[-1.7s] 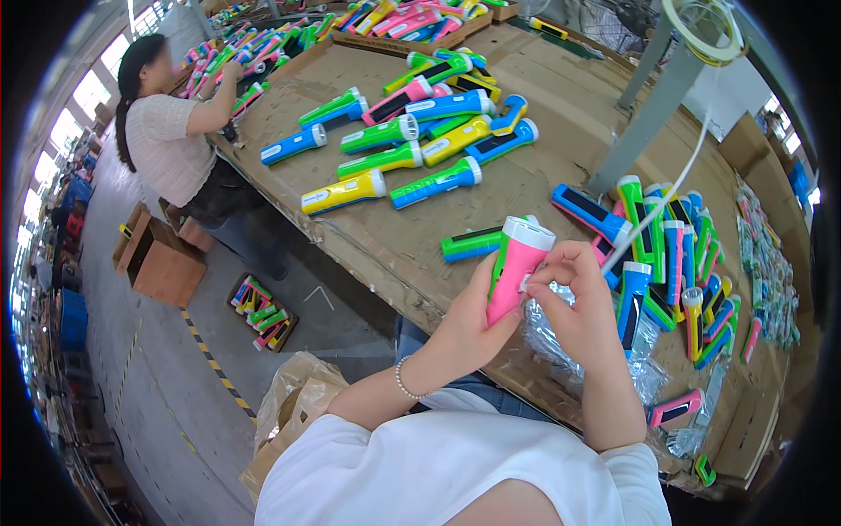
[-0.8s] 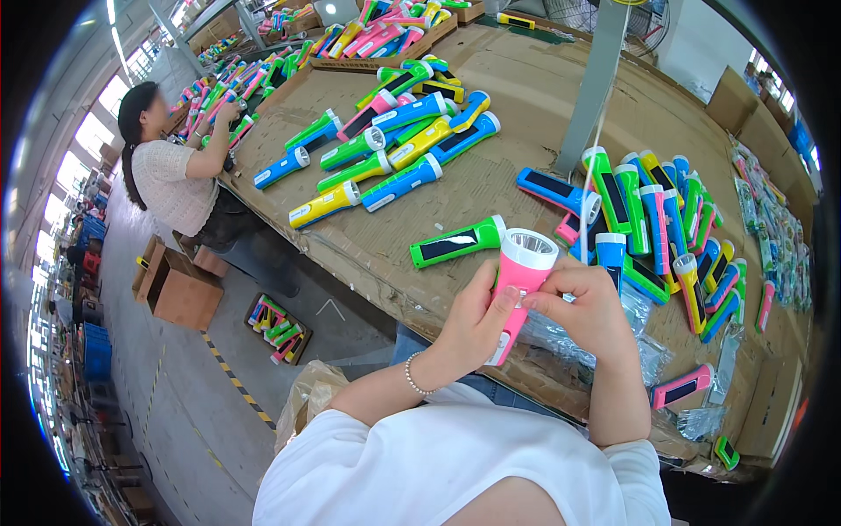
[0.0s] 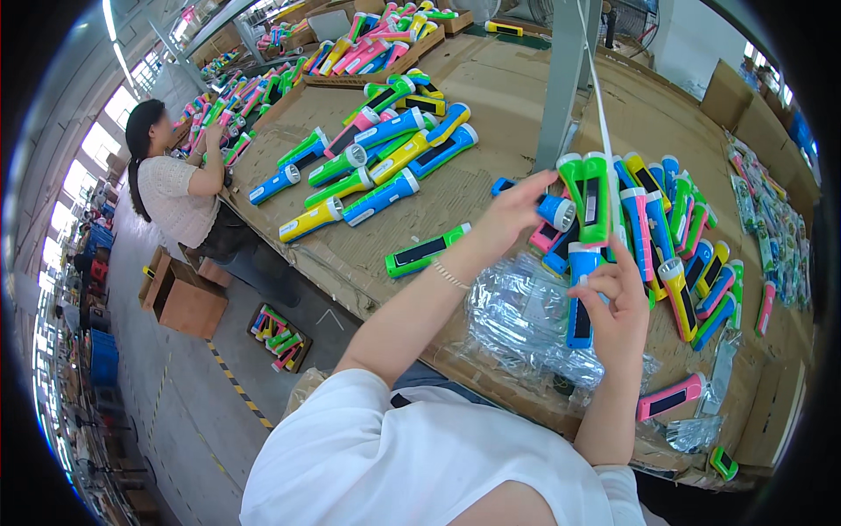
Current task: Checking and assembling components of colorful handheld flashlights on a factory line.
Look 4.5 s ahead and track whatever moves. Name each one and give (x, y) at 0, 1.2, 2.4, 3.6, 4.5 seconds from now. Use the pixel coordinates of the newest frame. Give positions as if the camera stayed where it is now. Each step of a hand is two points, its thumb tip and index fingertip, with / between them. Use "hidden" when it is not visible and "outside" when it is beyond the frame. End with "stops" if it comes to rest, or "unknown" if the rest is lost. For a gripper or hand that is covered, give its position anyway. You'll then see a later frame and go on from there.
green and blue flashlight: (427, 251) (457, 264) (491, 254) hidden hidden
blue and green flashlight: (381, 197) (381, 197) (381, 197) (396, 191) (441, 268)
white tape strip: (602, 125) (544, 128) (568, 147) (566, 117) (565, 134)
left hand: (530, 216)/(547, 177) (440, 302)/(420, 245) (500, 276)/(477, 240) (394, 209)/(382, 192) (457, 305)/(447, 251)
right hand: (581, 289)/(591, 256) (453, 270)/(463, 261) (512, 277)/(512, 274) (578, 272)/(574, 260) (463, 290)/(484, 280)

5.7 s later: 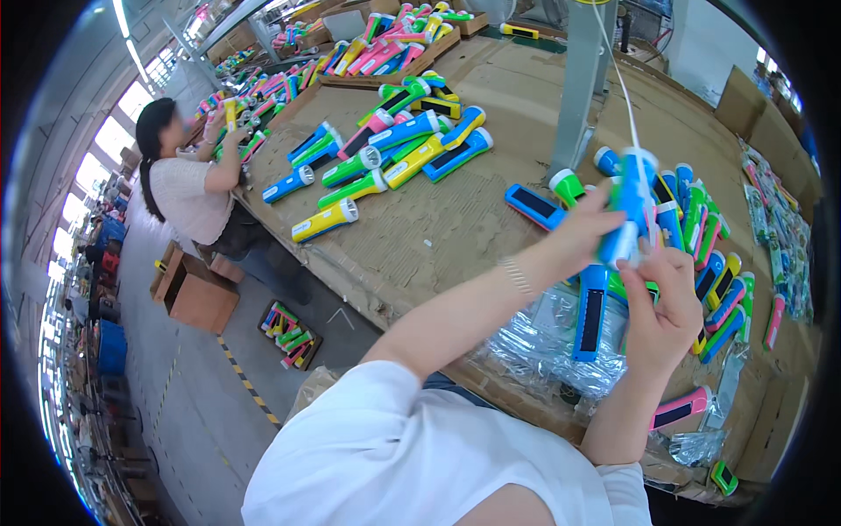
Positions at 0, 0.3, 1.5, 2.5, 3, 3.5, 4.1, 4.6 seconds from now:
green and blue flashlight: (459, 155) (465, 147) (479, 264) (506, 285) (597, 228) (679, 233) stops
yellow and blue flashlight: (463, 128) (463, 128) (463, 128) (463, 128) (463, 128) (481, 126) (484, 267) (493, 300)
white tape strip: (629, 118) (628, 128) (555, 137) (582, 153) (597, 118) (592, 124) (587, 136) (584, 138)
left hand: (623, 217)/(632, 188) (482, 155)/(481, 148) (472, 305)/(473, 250) (511, 303)/(512, 275) (586, 251)/(605, 210) (479, 141)/(465, 136) (481, 264)/(498, 232) (510, 322)/(499, 258)
right hand: (619, 274)/(639, 240) (609, 275)/(613, 266) (488, 269)/(499, 249) (528, 307)/(529, 303) (625, 273)/(642, 232) (598, 285)/(600, 268) (561, 284)/(587, 212) (516, 311)/(543, 236)

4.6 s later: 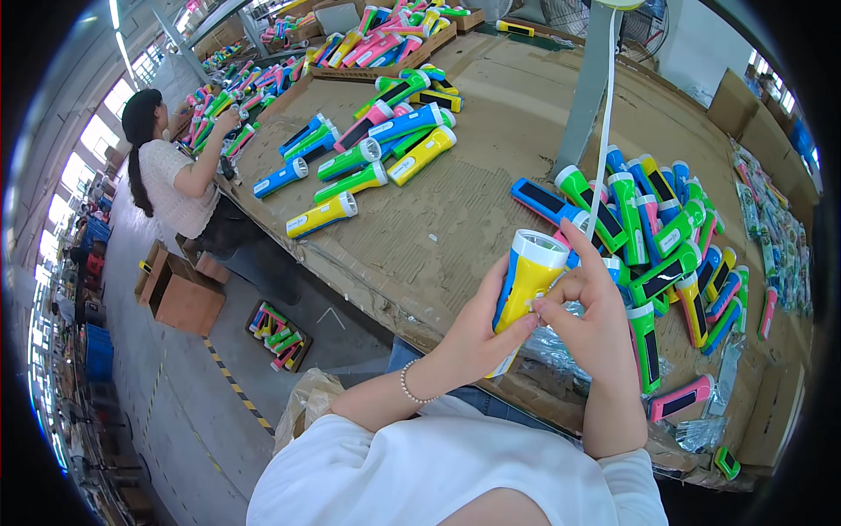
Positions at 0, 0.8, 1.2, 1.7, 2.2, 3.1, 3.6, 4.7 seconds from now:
yellow and blue flashlight: (523, 296) (527, 284) (520, 270) (737, 333) stops
yellow and green flashlight: (422, 155) (422, 155) (422, 155) (422, 155) (431, 155) (525, 272) (541, 281) (554, 367)
white tape strip: (606, 131) (605, 153) (620, 132) (638, 133) (533, 209) (543, 131) (590, 145) (623, 149)
left hand: (530, 318)/(515, 252) (543, 311)/(522, 257) (537, 315)/(543, 268) (631, 225)/(632, 210) (440, 165)/(422, 165) (530, 306)/(518, 245) (542, 312)/(529, 252) (560, 341)/(568, 307)
right hand: (538, 307)/(563, 229) (554, 315)/(554, 314) (608, 254)/(611, 242) (641, 281)/(671, 244) (426, 336)/(429, 329) (544, 293)/(572, 213) (552, 302)/(579, 225) (601, 273)/(598, 267)

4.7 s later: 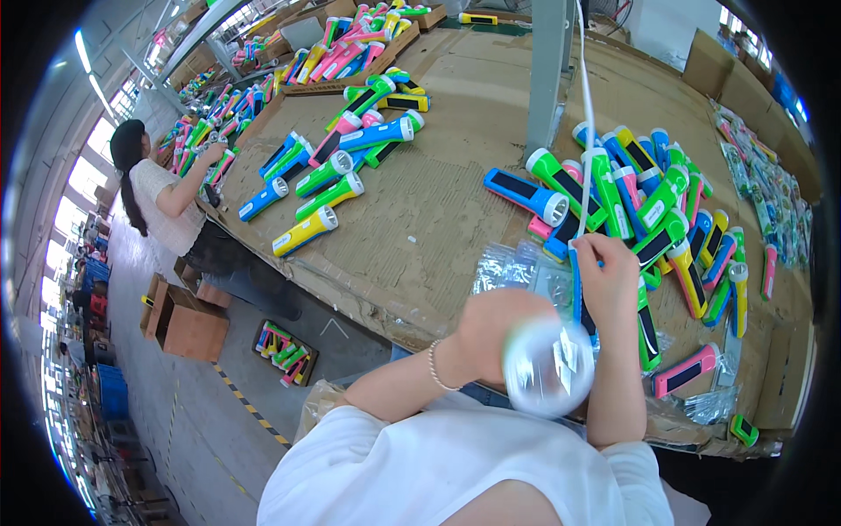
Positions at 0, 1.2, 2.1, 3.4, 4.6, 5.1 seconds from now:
yellow and green flashlight: (539, 355) (641, 191) stops
yellow and blue flashlight: (305, 231) (363, 242) (490, 265) hidden hidden hidden
green and yellow flashlight: (330, 196) (330, 196) (330, 196) (330, 196) (464, 242) (479, 266)
white tape strip: (589, 125) (575, 116) (591, 114) (617, 126) (580, 105) (594, 102)
left hand: (540, 328)/(543, 294) (375, 235)/(375, 226) (503, 293)/(487, 250) (499, 161)/(500, 162) (461, 278)/(442, 222) (465, 269)/(475, 245)
right hand: (580, 254)/(577, 248) (542, 267)/(541, 226) (507, 278)/(526, 262) (632, 282)/(635, 268) (475, 254)/(492, 242) (492, 284)/(499, 281)

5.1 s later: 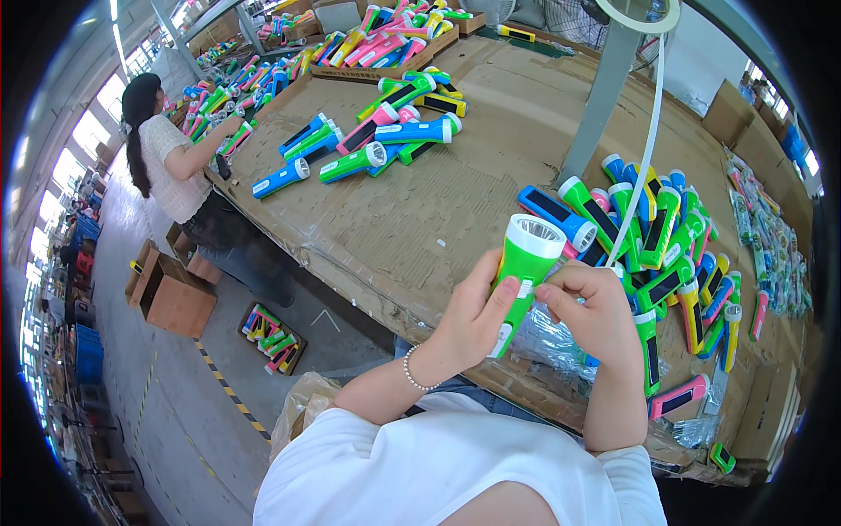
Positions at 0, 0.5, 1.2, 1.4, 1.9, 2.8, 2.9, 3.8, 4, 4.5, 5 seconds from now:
green and yellow flashlight: (520, 280) (556, 389) (589, 177) stops
blue and green flashlight: (414, 131) (414, 131) (419, 134) (420, 136) (492, 244) (533, 280) (534, 284) (585, 389) (575, 245) (565, 217) (565, 217)
green and blue flashlight: (352, 163) (352, 163) (352, 163) (352, 163) (352, 163) (352, 163) (352, 163) (352, 163) (352, 163) (352, 163) (356, 183)
white tape strip: (650, 147) (675, 149) (624, 129) (656, 133) (632, 127) (652, 152) (655, 151) (662, 143) (663, 133) (647, 133) (618, 135)
left hand: (515, 283)/(520, 259) (562, 358)/(583, 330) (417, 138)/(418, 128) (409, 151)/(411, 132) (507, 267)/(497, 222) (534, 312)/(514, 244) (537, 312)/(515, 247) (583, 370)/(597, 318) (592, 252)/(588, 213) (460, 181)/(467, 175) (350, 193)/(356, 174)
right hand: (536, 299)/(540, 297) (608, 255)/(608, 252) (620, 269)/(621, 255) (603, 260)/(603, 252) (524, 253)/(533, 232) (541, 296)/(566, 287) (545, 294)/(570, 280) (603, 247)/(603, 243) (641, 261)/(643, 229) (635, 276)/(636, 267) (448, 342)/(451, 335)

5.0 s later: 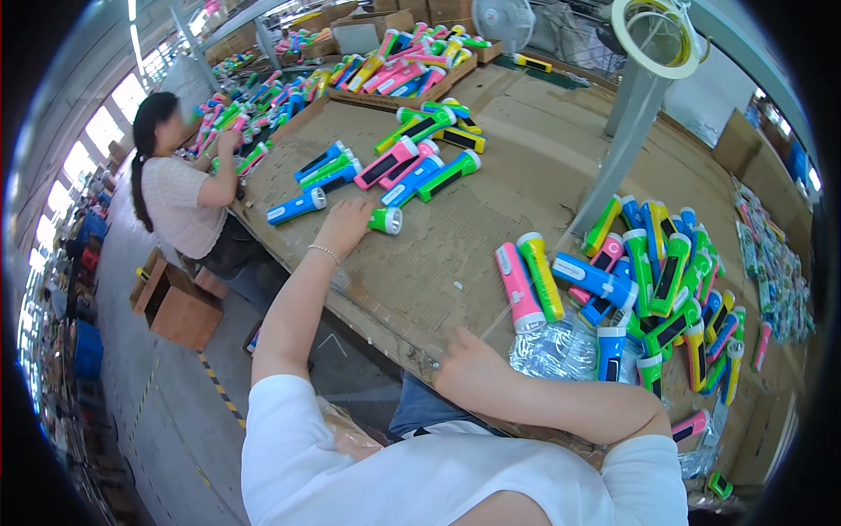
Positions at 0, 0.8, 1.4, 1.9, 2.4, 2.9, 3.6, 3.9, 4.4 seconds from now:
green and blue flashlight: (374, 218) (572, 319) (585, 329) (574, 395) (523, 298) (511, 297) stops
green and blue flashlight: (448, 175) (448, 175) (448, 175) (448, 175) (448, 175) (454, 172) (546, 329) (554, 354) (562, 345)
white tape strip: (640, 192) (592, 197) (634, 195) (646, 196) (637, 201) (647, 194) (634, 199) (639, 207) (631, 241)
left hand: (367, 225)/(373, 207) (565, 351)/(559, 295) (573, 348)/(563, 309) (571, 384)/(574, 344) (529, 293)/(520, 263) (448, 179)/(441, 171) (530, 320)/(548, 301) (545, 353)/(560, 325) (568, 377)/(555, 335)
right hand: (461, 383)/(464, 377) (580, 334)/(593, 317) (585, 343)/(596, 335) (601, 322)/(602, 320) (648, 326)/(651, 304) (635, 313)/(636, 295) (576, 340)/(586, 306) (575, 352)/(592, 343) (571, 368)/(586, 356)

